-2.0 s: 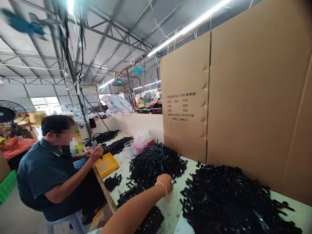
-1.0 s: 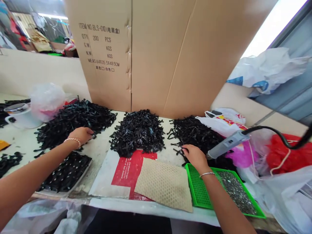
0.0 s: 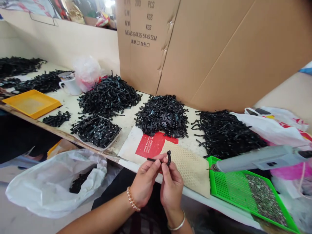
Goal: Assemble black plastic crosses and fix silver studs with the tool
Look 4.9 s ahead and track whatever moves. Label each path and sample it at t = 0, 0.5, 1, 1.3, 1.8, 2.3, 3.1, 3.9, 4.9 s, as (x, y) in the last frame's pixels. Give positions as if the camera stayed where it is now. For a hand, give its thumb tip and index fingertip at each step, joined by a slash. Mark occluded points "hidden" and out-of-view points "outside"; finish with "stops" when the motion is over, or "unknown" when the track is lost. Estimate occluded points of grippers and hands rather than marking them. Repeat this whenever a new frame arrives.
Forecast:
black plastic strip: (153, 160) (152, 159) (161, 158) (169, 163) (171, 164) (145, 149) (144, 152) (154, 170) (161, 178)
curved black plastic arm: (169, 158) (175, 168) (181, 160) (168, 165) (169, 166) (150, 154) (149, 159) (165, 178) (163, 189)
black plastic cross piece: hidden hidden hidden hidden hidden (167, 134) (169, 134) (165, 154) (170, 164)
left hand: (158, 161)/(160, 160) (166, 164)/(163, 166) (163, 163)/(162, 162) (171, 167)/(172, 170) (172, 165)/(170, 172) (147, 147)/(145, 154) (146, 149)/(148, 154) (159, 161)/(164, 163) (166, 175)/(165, 181)
right hand: (165, 166)/(164, 161) (171, 171)/(169, 162) (187, 166)/(183, 161) (176, 175)/(171, 168) (175, 178)/(170, 169) (170, 140)/(168, 136) (171, 135)/(171, 133) (174, 166)/(169, 159) (173, 162)/(171, 159)

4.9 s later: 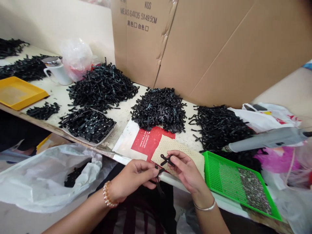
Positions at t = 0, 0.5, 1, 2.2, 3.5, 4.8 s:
grey electric screwdriver: (263, 140) (263, 140) (263, 140) (263, 140) (283, 160) (273, 160)
black plastic strip: (157, 175) (161, 173) (159, 172) (151, 160) hidden hidden
curved black plastic arm: (159, 187) (162, 188) (161, 184) (156, 175) (204, 174) (203, 177)
black plastic cross piece: (167, 160) (164, 161) (163, 160) (162, 157) (202, 161) (202, 162)
left hand: (162, 172)/(162, 178) (164, 173)/(164, 179) (164, 170)/(164, 176) (159, 161)/(154, 155) (207, 165)/(204, 164) (209, 169)/(204, 168)
right hand: (170, 159)/(168, 155) (169, 157)/(167, 154) (166, 161)/(166, 156) (165, 159)/(165, 154) (249, 152)/(259, 148) (243, 152)/(243, 150)

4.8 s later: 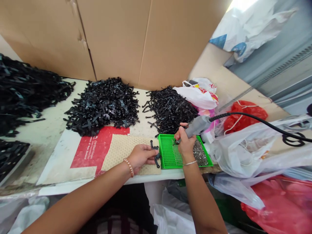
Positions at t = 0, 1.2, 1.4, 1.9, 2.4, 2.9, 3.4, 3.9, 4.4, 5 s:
grey electric screwdriver: (195, 128) (190, 133) (191, 133) (189, 134) (187, 135) (178, 128) (203, 131) (197, 130) stops
right hand: (181, 127)/(182, 124) (173, 129)/(174, 126) (173, 129)/(174, 126) (171, 130)/(173, 127) (169, 131)/(171, 127) (160, 131)/(160, 128) (188, 127)/(191, 124) (182, 129)/(184, 126) stops

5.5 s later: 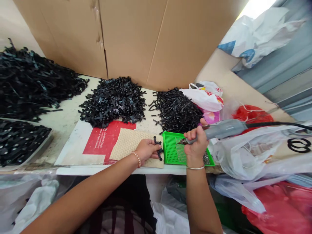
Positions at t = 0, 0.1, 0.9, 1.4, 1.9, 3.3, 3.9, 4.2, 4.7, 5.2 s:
grey electric screwdriver: (217, 131) (214, 133) (196, 135) (196, 137) (196, 138) (204, 124) (204, 125) (205, 125) (202, 128) (199, 129)
right hand: (196, 127)/(197, 122) (194, 129)/(194, 124) (178, 132)/(179, 129) (178, 134)/(180, 129) (177, 135)/(178, 131) (189, 123)/(191, 122) (190, 123)/(191, 122) (189, 124)/(191, 123) (187, 127)/(188, 126) (185, 128)/(186, 127)

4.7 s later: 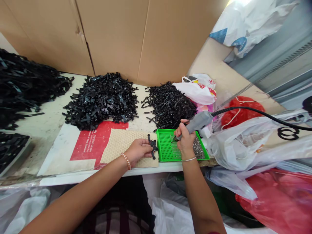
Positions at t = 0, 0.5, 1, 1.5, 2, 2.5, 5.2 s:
grey electric screwdriver: (195, 124) (194, 125) (211, 127) (180, 127) (179, 128) (178, 129) (175, 136)
left hand: (155, 150)/(156, 146) (154, 150)/(156, 145) (154, 150)/(154, 147) (154, 150)/(154, 146) (155, 150)/(154, 146) (156, 150)/(154, 146) outside
right hand: (180, 123)/(182, 122) (179, 124)/(180, 123) (189, 121)/(189, 115) (168, 123)/(169, 121) (167, 124)/(168, 122) (165, 126)/(166, 123) unknown

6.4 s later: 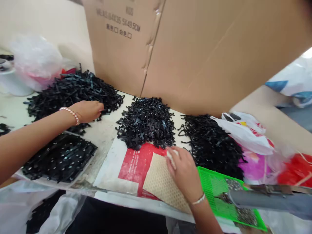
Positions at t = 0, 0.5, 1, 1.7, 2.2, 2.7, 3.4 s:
black plastic strip: hidden (113, 154) (136, 182) (151, 201) (156, 203) (157, 200) (138, 181)
curved black plastic arm: hidden (185, 144) (183, 146) (168, 201) (159, 200) (157, 198) (144, 191)
left hand: (99, 113)/(99, 114) (111, 156)/(116, 161) (139, 182)/(139, 178) (159, 205)/(153, 196) (163, 207)/(160, 202) (161, 205)/(159, 206) (142, 182)/(139, 184)
right hand: (170, 159)/(166, 150) (186, 147)/(183, 144) (182, 146)/(178, 140) (168, 207)/(161, 191) (167, 209)/(161, 199) (164, 207)/(160, 202) (179, 149)/(176, 145)

